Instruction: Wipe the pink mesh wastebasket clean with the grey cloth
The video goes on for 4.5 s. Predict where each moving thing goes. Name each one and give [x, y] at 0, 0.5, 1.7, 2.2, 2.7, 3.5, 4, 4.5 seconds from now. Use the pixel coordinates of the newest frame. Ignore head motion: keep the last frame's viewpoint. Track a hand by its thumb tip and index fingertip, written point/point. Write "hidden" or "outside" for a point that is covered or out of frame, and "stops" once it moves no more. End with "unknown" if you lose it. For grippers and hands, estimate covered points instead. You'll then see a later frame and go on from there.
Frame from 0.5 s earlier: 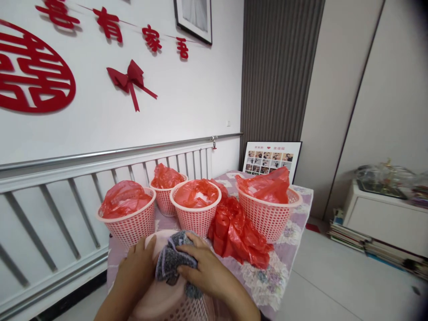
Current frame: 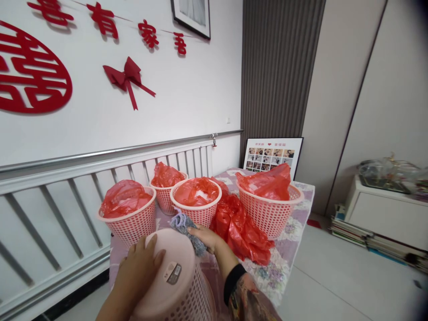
grey cloth with purple trim: [189, 231] hidden [196, 272] [194, 265] [192, 259] [197, 261] [199, 262] [202, 273]
left hand: [157, 248]/[154, 237] [158, 249]/[155, 238] [158, 247]/[155, 235] [159, 248]/[156, 235] [162, 248]/[162, 232] [159, 251]/[157, 224] stops

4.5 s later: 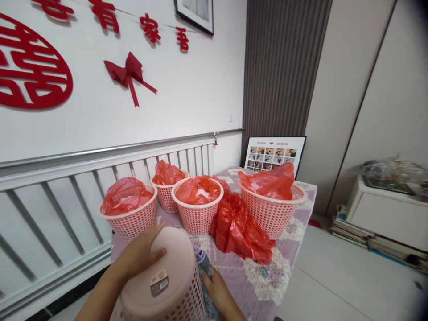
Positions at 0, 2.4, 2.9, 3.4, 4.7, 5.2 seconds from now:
grey cloth with purple trim: [204, 272] [180, 243] [194, 260] [207, 275] [207, 281] [191, 283]
right hand: [198, 265]/[194, 262] [184, 248]/[175, 233] unknown

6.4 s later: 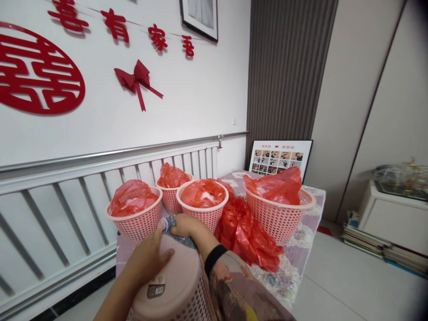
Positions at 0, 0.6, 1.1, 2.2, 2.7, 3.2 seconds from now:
empty pink mesh wastebasket: [171, 284] [171, 293] [175, 298] [172, 289] [168, 287] [170, 287]
grey cloth with purple trim: [174, 230] [181, 235] [181, 236] [216, 290] [206, 284] hidden
left hand: [168, 248]/[161, 223] [170, 242]/[171, 221] [166, 265]/[157, 240] [166, 253]/[161, 234] stops
right hand: [173, 232]/[170, 231] [183, 239]/[184, 234] [185, 239]/[186, 232] [213, 290]/[208, 285] [199, 293]/[200, 263] unknown

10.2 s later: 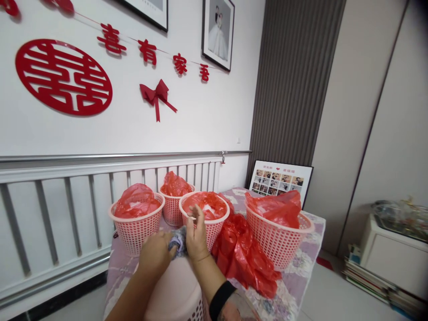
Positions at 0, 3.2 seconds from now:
empty pink mesh wastebasket: [175, 292] [194, 299]
right hand: [190, 217]/[193, 204] [179, 237]/[186, 230]

